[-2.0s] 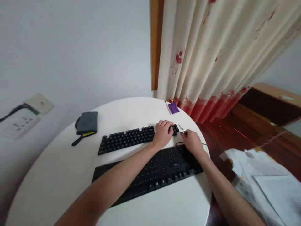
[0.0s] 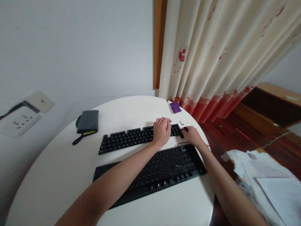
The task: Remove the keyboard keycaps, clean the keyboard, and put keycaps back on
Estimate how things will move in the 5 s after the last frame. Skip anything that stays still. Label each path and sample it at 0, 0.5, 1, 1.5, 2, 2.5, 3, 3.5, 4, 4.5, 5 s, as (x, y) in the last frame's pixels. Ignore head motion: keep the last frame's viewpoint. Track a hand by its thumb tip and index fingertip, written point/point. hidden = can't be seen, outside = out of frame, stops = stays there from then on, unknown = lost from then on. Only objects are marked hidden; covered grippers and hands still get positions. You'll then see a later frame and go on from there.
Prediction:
wire keycap puller: (185, 129) (188, 133) (187, 132) (187, 133) (187, 133) (203, 123) (179, 141) (102, 192) (102, 203) (82, 213) (96, 209)
left hand: (169, 122)/(172, 123) (169, 122)/(172, 123) (169, 122)/(172, 123) (167, 133)/(175, 123) (167, 134)/(175, 123) (164, 120)/(168, 113) (90, 169)/(97, 166) (87, 224)/(93, 209) (89, 223)/(93, 214) (90, 224)/outside (93, 224)/(95, 215)
right hand: (184, 131)/(181, 130) (186, 137)/(184, 137) (185, 139)/(183, 138) (185, 139)/(183, 136) (185, 139)/(183, 136) (198, 124)/(193, 128) (171, 140)/(169, 141) (98, 195)/(95, 195) (91, 209)/(97, 210) (76, 217)/(79, 225) (88, 210)/(93, 219)

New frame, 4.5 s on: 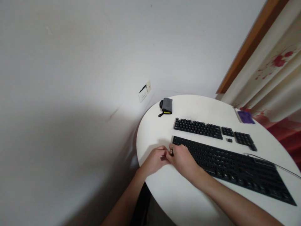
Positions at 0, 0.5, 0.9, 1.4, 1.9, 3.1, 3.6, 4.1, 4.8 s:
wire keycap puller: (172, 152) (180, 154) (186, 153) (201, 149) (208, 145) (208, 148) (208, 148) (206, 148) (195, 155)
small black keycap: (172, 157) (172, 158) (174, 156) (187, 147) (183, 132) (172, 131) stops
left hand: (173, 161)/(170, 162) (173, 162)/(174, 159) (174, 159)/(175, 157) (188, 150)/(189, 147) (182, 134)/(184, 132) (172, 133)/(172, 127) (173, 132)/(172, 126) (173, 132)/(173, 126) (174, 128)/(173, 126)
right hand: (168, 152)/(170, 156) (176, 152)/(178, 158) (179, 149)/(180, 157) (194, 143)/(187, 146) (202, 138)/(195, 142) (200, 142)/(194, 144) (199, 143)/(194, 145) (199, 143)/(194, 147) (188, 154)/(186, 155)

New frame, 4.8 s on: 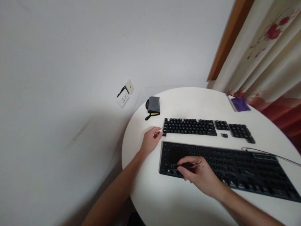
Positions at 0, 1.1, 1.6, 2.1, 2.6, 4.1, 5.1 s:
wire keycap puller: (187, 166) (178, 172) (184, 168) (200, 156) (197, 157) (200, 155) (199, 154)
small black keycap: (169, 171) (169, 171) (173, 172) (185, 150) (184, 151) (168, 136) (169, 137)
left hand: (162, 133)/(162, 130) (159, 134)/(162, 130) (157, 133)/(160, 131) (185, 149)/(189, 144) (187, 153)/(187, 148) (169, 138)/(169, 135) (170, 139)/(170, 137)
right hand: (178, 167)/(177, 167) (172, 174)/(171, 178) (176, 166)/(175, 172) (192, 154)/(188, 153) (190, 153)/(186, 154) (191, 151)/(187, 150) (191, 151)/(187, 150)

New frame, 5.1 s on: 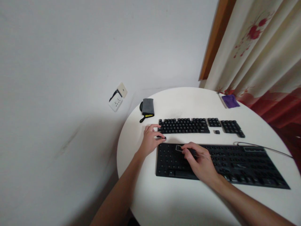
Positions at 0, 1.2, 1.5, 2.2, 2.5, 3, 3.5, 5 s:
wire keycap puller: (193, 153) (193, 153) (193, 153) (187, 159) (182, 168) (173, 174) (181, 167) (190, 160)
small black keycap: (172, 173) (172, 173) (172, 173) (172, 173) (172, 173) hidden hidden (176, 153)
left hand: (165, 140)/(165, 138) (160, 139)/(156, 125) (160, 138)/(155, 126) (158, 133)/(157, 128) (159, 134)/(160, 129) (157, 133)/(159, 129) (154, 132)/(156, 129) (179, 162)/(181, 146)
right hand: (185, 150)/(181, 150) (185, 150)/(181, 151) (185, 150)/(182, 151) (179, 157)/(178, 162) (172, 170)/(174, 175) (165, 173)/(172, 181) (172, 164)/(174, 175) (181, 158)/(177, 159)

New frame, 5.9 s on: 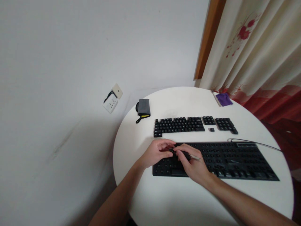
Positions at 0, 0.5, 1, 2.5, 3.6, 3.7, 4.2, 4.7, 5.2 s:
wire keycap puller: (187, 155) (189, 154) (192, 150) (192, 148) (191, 145) (188, 158) (193, 182) (191, 184) (193, 186)
small black keycap: (173, 149) (177, 150) (178, 149) (165, 135) stops
black spacebar keycap: (179, 173) (179, 173) (179, 173) (179, 173) (179, 173) (179, 173) (183, 175) (185, 175) (186, 175)
left hand: (175, 157)/(176, 146) (175, 151)/(179, 148) (177, 149)/(177, 148) (166, 137)/(167, 130) (155, 126)/(158, 123) (154, 126)/(157, 124) (168, 137)/(172, 138) (182, 155)/(190, 152) (182, 156)/(190, 152)
right hand: (178, 152)/(174, 153) (180, 148)/(176, 149) (183, 147)/(179, 148) (183, 145)/(180, 147) (188, 143)/(184, 148) (184, 154)/(179, 157) (187, 175)/(187, 173) (188, 174)/(186, 171) (191, 175)/(188, 171)

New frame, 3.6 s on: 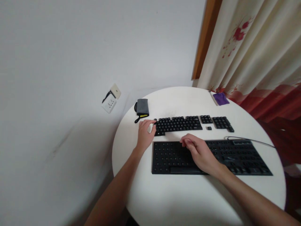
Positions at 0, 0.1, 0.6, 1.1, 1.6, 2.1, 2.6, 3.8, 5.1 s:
wire keycap puller: (189, 143) (186, 156) (191, 179) (189, 181) (192, 183) (191, 184) hidden hidden (205, 133)
black spacebar keycap: (186, 170) (186, 170) (181, 172) (183, 172) (184, 172) (183, 172) (179, 140) (173, 134) (177, 132)
left hand: (154, 126)/(157, 123) (153, 126)/(156, 124) (166, 136)/(170, 137) (181, 154)/(188, 150) (181, 154)/(188, 150) (181, 155)/(188, 151) (158, 129)/(164, 128) (148, 126)/(153, 126) (165, 138)/(170, 140)
right hand: (186, 141)/(182, 146) (182, 152)/(178, 155) (186, 173)/(185, 170) (186, 172)/(185, 169) (189, 172)/(187, 169) (189, 173)/(186, 173) (183, 141)/(182, 139) (177, 135)/(177, 134) (199, 130)/(194, 133)

